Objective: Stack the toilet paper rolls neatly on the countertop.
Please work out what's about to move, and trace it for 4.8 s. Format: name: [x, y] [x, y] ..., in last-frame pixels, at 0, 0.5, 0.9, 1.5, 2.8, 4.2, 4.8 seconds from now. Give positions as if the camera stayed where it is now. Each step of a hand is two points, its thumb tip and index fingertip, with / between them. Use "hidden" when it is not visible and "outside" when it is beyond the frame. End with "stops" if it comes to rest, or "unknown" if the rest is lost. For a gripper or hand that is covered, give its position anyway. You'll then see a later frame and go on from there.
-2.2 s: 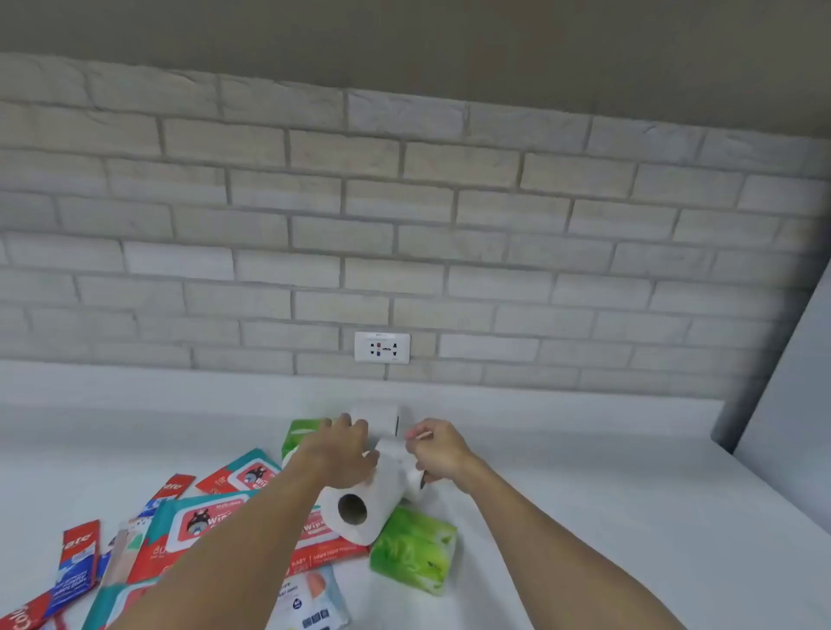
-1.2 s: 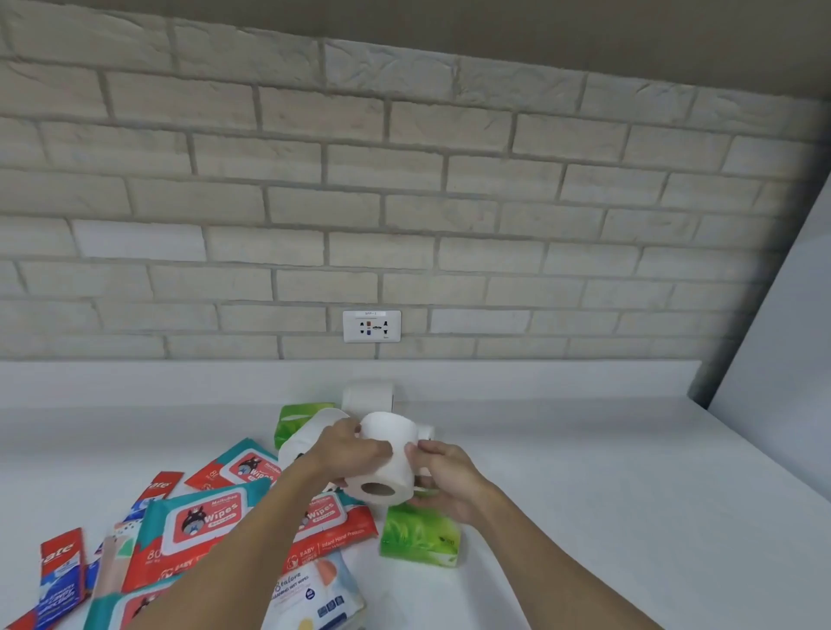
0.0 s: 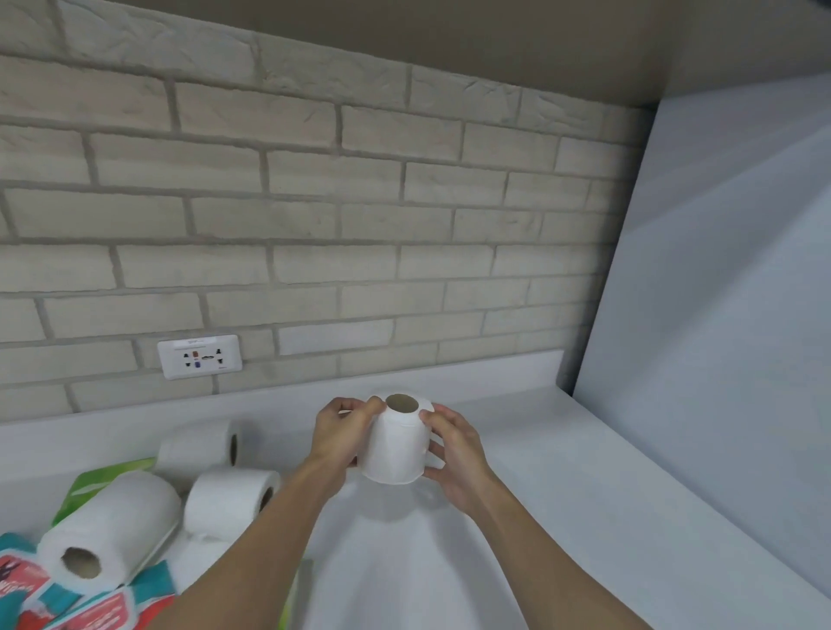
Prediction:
white toilet paper roll: [396, 439] [498, 391] [541, 370] [557, 369] [554, 377] [551, 383] [551, 383]
left hand: [384, 403]/[372, 408] [484, 365]/[481, 375] [523, 353]/[531, 356] [541, 363]/[551, 363] [541, 375]/[524, 371] [349, 465]/[336, 412] [249, 522]/[257, 451]
right hand: [419, 416]/[426, 407] [515, 376]/[516, 369] [552, 359]/[554, 357] [570, 357]/[562, 356] [567, 361]/[566, 359] [376, 432]/[366, 406] [286, 506]/[293, 456]

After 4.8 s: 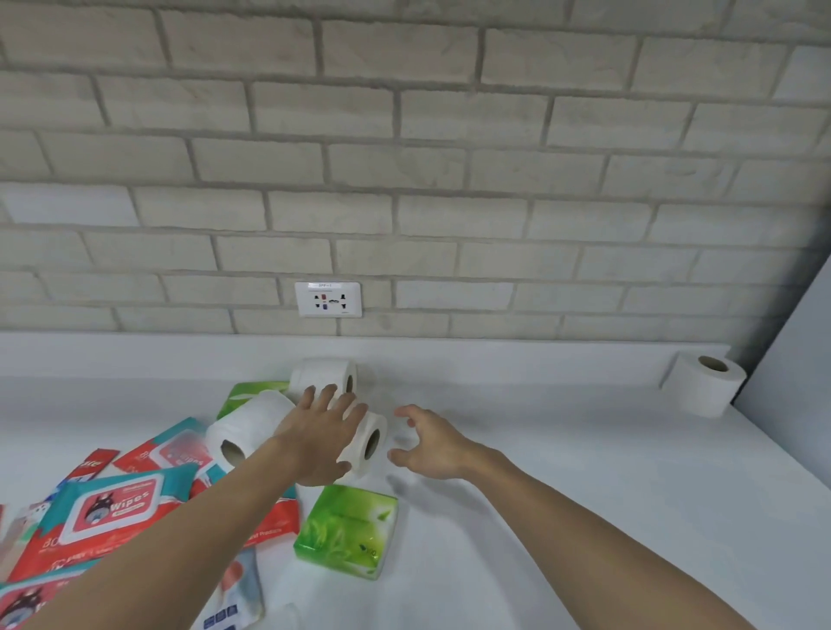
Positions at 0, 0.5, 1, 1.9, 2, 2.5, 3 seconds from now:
white toilet paper roll: [361, 443] [364, 445] [364, 436] [447, 418] [465, 426] [553, 426] [677, 437]
left hand: [353, 457]/[365, 394] [331, 449]/[368, 396] [349, 451]/[372, 403] [451, 449]/[448, 390] [469, 451]/[464, 395] [572, 444]/[553, 394] [675, 406]/[686, 406]
right hand: [385, 452]/[396, 406] [354, 469]/[387, 417] [350, 459]/[377, 427] [450, 432]/[492, 388] [468, 433]/[510, 392] [594, 412]/[586, 406] [712, 415]/[699, 411]

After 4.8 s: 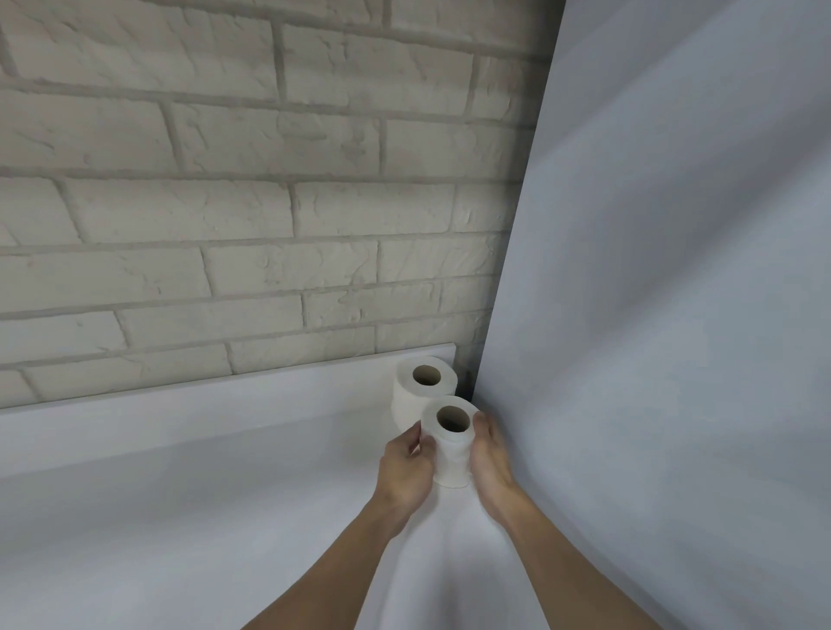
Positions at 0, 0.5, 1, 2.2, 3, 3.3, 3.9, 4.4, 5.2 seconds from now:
left hand: [434, 436]/[450, 420] [421, 438]/[411, 420] [336, 440]/[322, 399] outside outside outside outside outside outside
right hand: [479, 416]/[457, 414] [480, 408]/[481, 395] [382, 400]/[376, 375] outside outside outside outside outside outside

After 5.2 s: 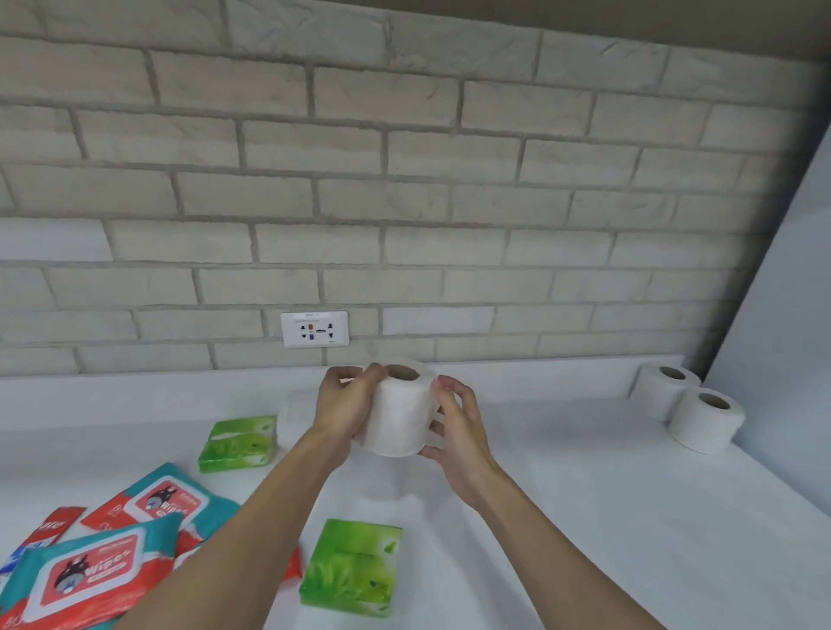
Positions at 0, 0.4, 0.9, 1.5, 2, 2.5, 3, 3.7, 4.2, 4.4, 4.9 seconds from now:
white toilet paper roll: [396, 409] [480, 403] [605, 379] [680, 355] stops
left hand: [386, 369]/[370, 374] [470, 368]/[456, 366] [592, 342]/[600, 345] [667, 341]/[666, 331] [674, 343]/[667, 336] [683, 347]/[669, 338] [684, 359]/[670, 344] [642, 354]/[626, 334] [519, 383]/[503, 353] [451, 403]/[439, 368] [335, 436]/[328, 385]
right hand: [433, 382]/[433, 378] [506, 380]/[499, 386] [642, 358]/[632, 363] [718, 332]/[703, 339] [714, 328]/[695, 332] [715, 334]/[695, 336] [718, 336]/[698, 337] [711, 322]/[702, 310] [566, 359]/[554, 345] [497, 383]/[484, 366] [392, 423]/[385, 398]

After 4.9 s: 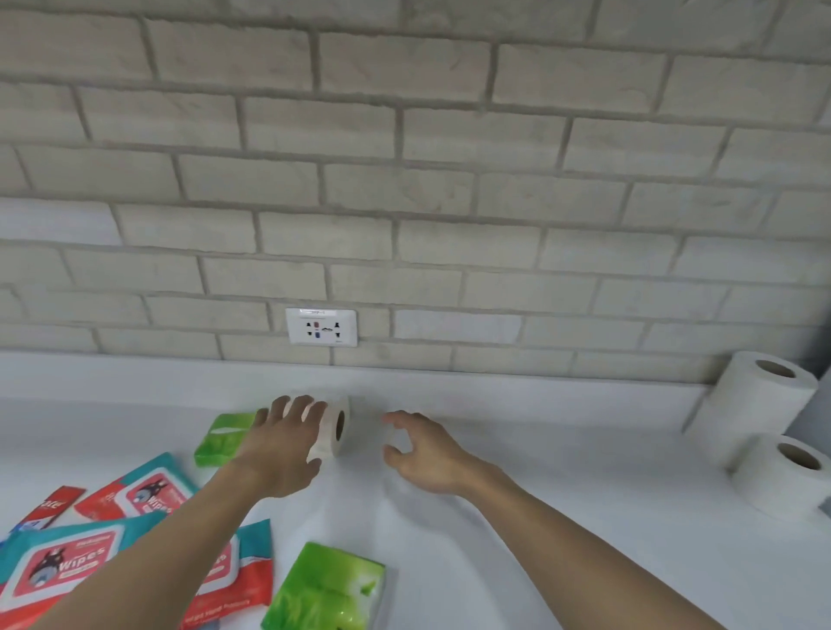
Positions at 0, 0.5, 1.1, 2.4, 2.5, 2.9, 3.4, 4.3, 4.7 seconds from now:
white toilet paper roll: [325, 427] [327, 418] [329, 422] [507, 445] [536, 446] [636, 453] [735, 457] [821, 430] [804, 434]
left hand: [322, 451]/[321, 392] [318, 442]/[324, 382] [331, 446]/[331, 385] [537, 483]/[511, 414] [564, 481]/[537, 413] [683, 474]/[644, 411] [749, 411]/[752, 410] outside [815, 419]/outside
right hand: [382, 445]/[381, 413] [327, 431]/[343, 422] [326, 423]/[332, 426] [563, 429]/[559, 433] [582, 433]/[566, 444] [677, 438]/[653, 439] [802, 431]/[782, 446] outside outside

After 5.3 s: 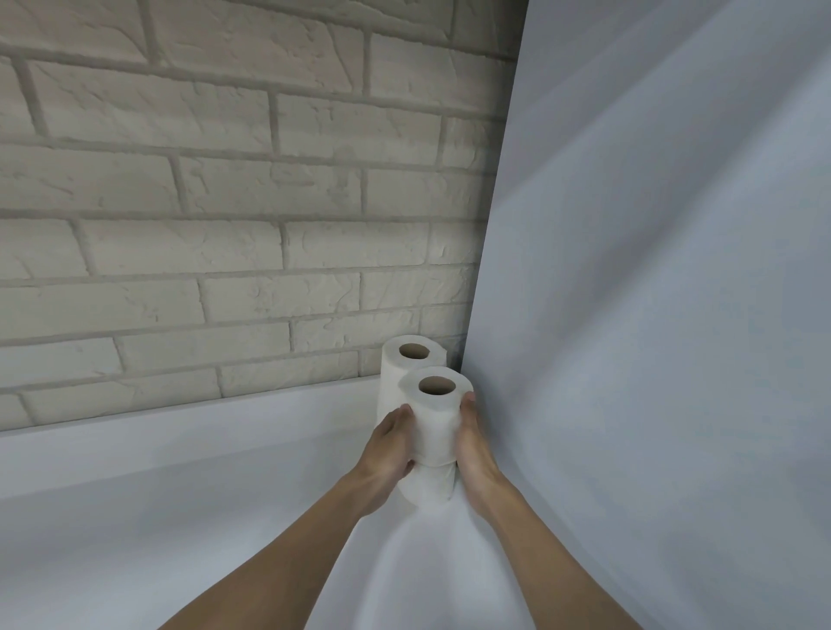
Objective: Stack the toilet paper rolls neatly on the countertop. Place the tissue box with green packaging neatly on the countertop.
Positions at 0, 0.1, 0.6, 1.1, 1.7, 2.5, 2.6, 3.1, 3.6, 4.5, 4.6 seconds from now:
green tissue pack: outside outside outside outside outside outside outside outside outside [34, 577] [105, 546]
left hand: [407, 408]/[432, 411] [407, 408]/[428, 410] [403, 408]/[403, 405] [378, 417]/[383, 403] [131, 530]/[142, 484] outside outside outside outside [4, 565]/[17, 534] [68, 544]/[75, 513]
right hand: [469, 389]/[440, 393] [468, 388]/[439, 394] [476, 392]/[438, 396] [489, 393]/[479, 389] [201, 435]/[179, 432] outside outside outside outside [49, 624]/[87, 565] [126, 585]/[140, 550]

